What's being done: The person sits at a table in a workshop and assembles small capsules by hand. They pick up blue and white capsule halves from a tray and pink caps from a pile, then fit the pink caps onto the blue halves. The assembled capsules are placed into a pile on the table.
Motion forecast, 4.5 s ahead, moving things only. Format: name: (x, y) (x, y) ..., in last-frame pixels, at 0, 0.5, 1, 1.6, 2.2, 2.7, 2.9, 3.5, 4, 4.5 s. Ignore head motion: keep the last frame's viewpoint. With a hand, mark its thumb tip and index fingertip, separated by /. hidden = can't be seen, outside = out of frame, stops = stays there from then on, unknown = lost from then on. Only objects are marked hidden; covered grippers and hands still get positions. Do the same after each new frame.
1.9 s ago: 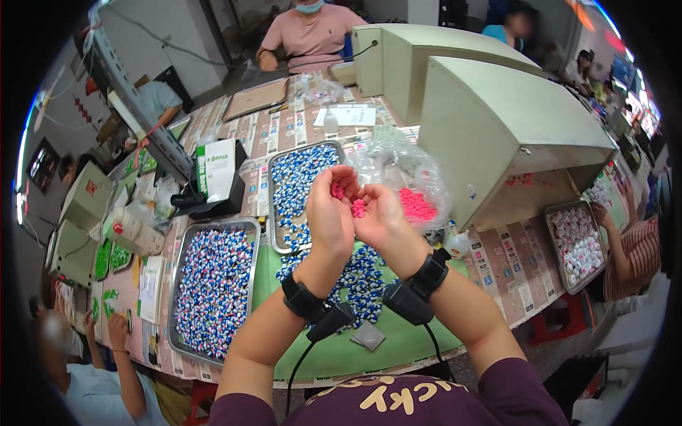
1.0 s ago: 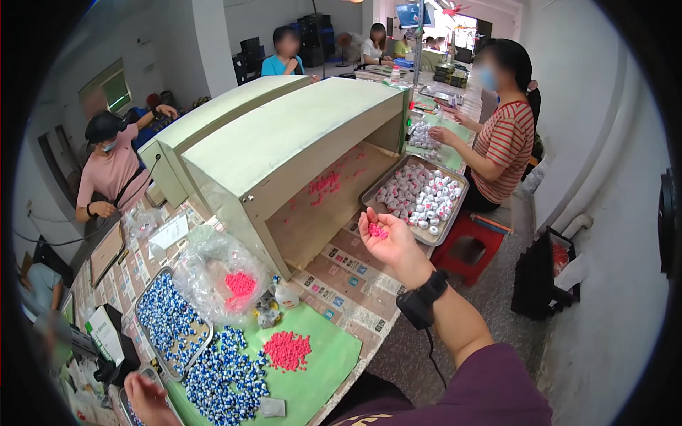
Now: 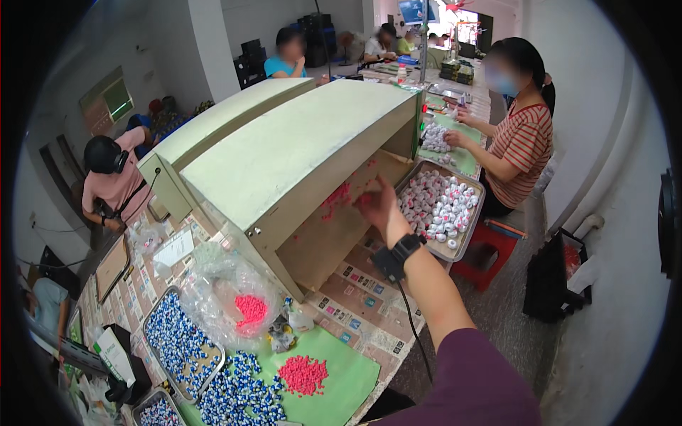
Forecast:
left hand: (153, 422)/(153, 416) outside outside (171, 359)/(163, 354) (173, 336)/(165, 335) (169, 334)/(175, 332) (173, 337)/(179, 334) (185, 365)/(187, 364) (226, 391)/(217, 386) (202, 363)/(189, 353)
right hand: (381, 174)/(357, 184) (383, 181)/(364, 189) (397, 196)/(384, 202) (191, 340)/(188, 335) (186, 334)/(186, 322) (178, 348)/(183, 344) (178, 348)/(181, 349) (181, 365)/(181, 365) (209, 368)/(214, 371) (206, 342)/(204, 346)

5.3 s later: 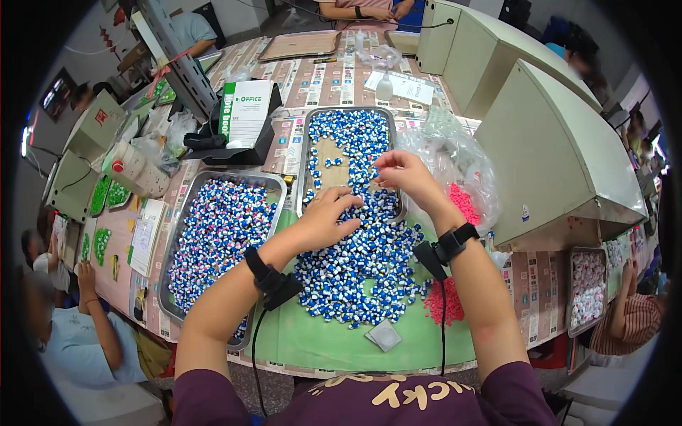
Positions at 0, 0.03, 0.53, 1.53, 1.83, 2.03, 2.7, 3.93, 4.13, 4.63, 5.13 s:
small pinch of pink caps: (378, 169) (379, 171) (411, 193) (493, 260) (562, 263) hidden hidden hidden hidden hidden hidden
blue and white capsule: hidden hidden hidden hidden hidden hidden hidden (349, 338) (386, 348) (360, 338) (336, 328)
pink cap: hidden hidden hidden hidden hidden hidden hidden hidden (411, 344) (389, 359) (383, 354)
left hand: (358, 223)/(362, 203) (357, 226)/(362, 207) (328, 214)/(326, 195) (333, 245)/(318, 213) (313, 244)/(297, 212) (315, 251)/(296, 217) (320, 312)/(309, 282) (343, 342)/(349, 331) (379, 349)/(388, 343) (383, 359)/(389, 356) (338, 337)/(339, 317)
right hand: (378, 177)/(374, 172) (379, 172)/(375, 168) (367, 192)/(365, 193) (503, 235)/(498, 255) (570, 249)/(567, 251) (585, 220)/(577, 213) (453, 318)/(452, 314) (437, 324)/(437, 321) (416, 344)/(426, 344) (403, 361)/(401, 366) (410, 330)/(405, 331)

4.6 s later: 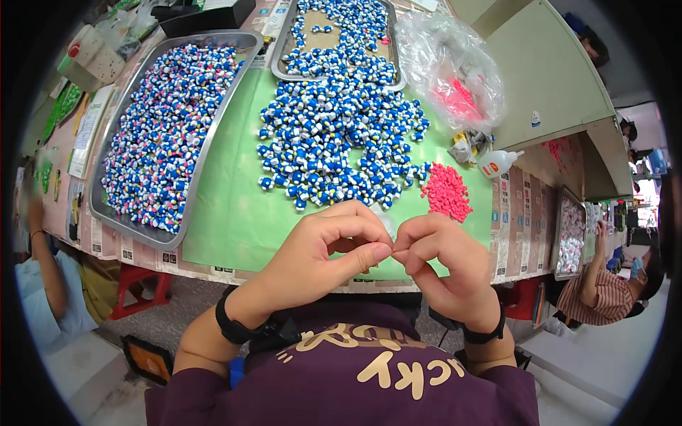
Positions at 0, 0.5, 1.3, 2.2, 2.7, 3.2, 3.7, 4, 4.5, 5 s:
blue and white capsule: (349, 217) (312, 203) (363, 208) (186, 171) hidden hidden hidden hidden hidden hidden
pink cap: (392, 251) (386, 240) (373, 219) (186, 175) hidden hidden hidden hidden hidden hidden
blue and white capsule: hidden hidden hidden (303, 202) (303, 202) (295, 202) (308, 199) (318, 197) (338, 192) (352, 195)
pink cap: hidden hidden hidden hidden hidden hidden (401, 236) (387, 238) (388, 224) (388, 212)
left hand: (382, 252)/(389, 248) (314, 218)/(319, 186) (356, 224)/(353, 191) (184, 183)/(173, 173) (290, 210)/(289, 192) (297, 208)/(295, 198) (388, 235)/(399, 227) (380, 234)/(384, 232) (338, 203)/(346, 177) (349, 209)/(348, 179)
right hand: (408, 257)/(414, 259) (412, 218)/(410, 216) (386, 221)/(411, 230) (448, 188)/(461, 187) (434, 195)/(435, 194) (433, 208)/(429, 205) (406, 242)/(431, 242) (402, 242)/(410, 245) (414, 219)/(414, 216) (406, 219)/(418, 214)

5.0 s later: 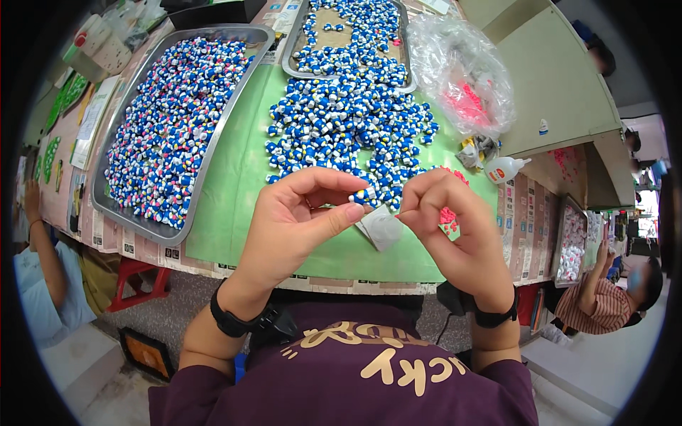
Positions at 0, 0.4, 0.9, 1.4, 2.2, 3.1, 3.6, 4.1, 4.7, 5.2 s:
blue and white capsule: (360, 197) (376, 199) (293, 183) hidden hidden hidden hidden hidden hidden hidden
pink cap: (395, 215) (382, 204) (288, 186) hidden hidden hidden hidden hidden hidden hidden
blue and white capsule: hidden hidden hidden hidden hidden (336, 193) (364, 193) (383, 197) (220, 162) hidden
pink cap: hidden hidden hidden hidden (404, 218) (402, 217) (401, 217) (390, 201) (220, 167) hidden
left hand: (356, 212)/(357, 181) (372, 215)/(372, 188) (284, 192)/(282, 182) (253, 179)/(252, 157) (388, 227)/(400, 216) (336, 203)/(342, 183) (355, 207)/(359, 180) (378, 215)/(380, 188) (222, 175)/(208, 171) (296, 202)/(300, 185)
right hand: (413, 223)/(426, 219) (392, 208)/(418, 219) (440, 184)/(466, 189) (439, 195)/(441, 192) (410, 225)/(430, 234) (417, 220)/(417, 216) (414, 217)/(438, 216) (398, 204)/(425, 211) (458, 198)/(480, 197) (447, 213)/(443, 214)

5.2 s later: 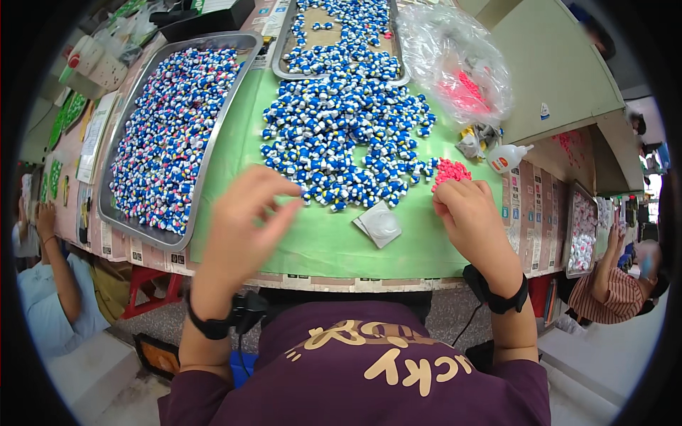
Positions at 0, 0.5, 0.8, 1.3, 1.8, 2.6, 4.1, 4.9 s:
blue and white capsule: hidden hidden hidden (365, 208) (360, 200) (350, 187) hidden hidden
left hand: (292, 204)/(295, 187) (345, 220)/(342, 211) (322, 211)/(331, 200) (357, 219)/(364, 201) (387, 227)/(395, 221) (343, 203)/(342, 180) (334, 214)/(337, 201) (384, 230)/(396, 220)
right hand: (449, 206)/(445, 207) (444, 207)/(444, 205) (442, 217)/(445, 213) (434, 214)/(442, 210) (408, 225)/(439, 235) (411, 213)/(430, 215) (442, 188)/(442, 191) (413, 232)/(440, 237)

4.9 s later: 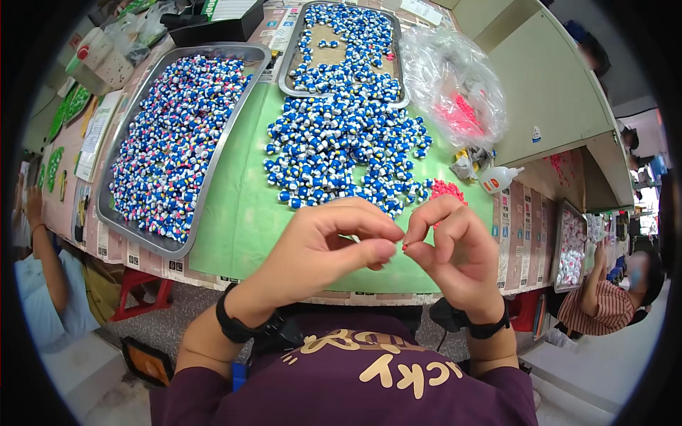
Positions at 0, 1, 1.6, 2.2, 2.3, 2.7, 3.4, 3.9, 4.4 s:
blue and white capsule: hidden (314, 217) (385, 210) (367, 225) (284, 191) hidden hidden hidden hidden
pink cap: (405, 247) hidden (391, 221) (365, 232) (281, 195) hidden hidden hidden hidden
blue and white capsule: hidden hidden hidden hidden (318, 221) (318, 221) hidden hidden (339, 214)
left hand: (382, 246)/(394, 237) (315, 228)/(322, 205) (376, 230)/(375, 204) (345, 233)/(347, 226) (276, 206)/(270, 200) (214, 186)/(211, 173) (318, 232)/(326, 221) (318, 219)/(326, 212) (322, 220)/(335, 209)
right hand: (409, 248)/(434, 253) (407, 235)/(407, 237) (399, 223)/(428, 241) (411, 229)/(446, 219) (442, 200)/(464, 201) (443, 200)/(443, 202) (435, 207)/(437, 205) (434, 220)/(435, 219) (434, 218)/(432, 218)

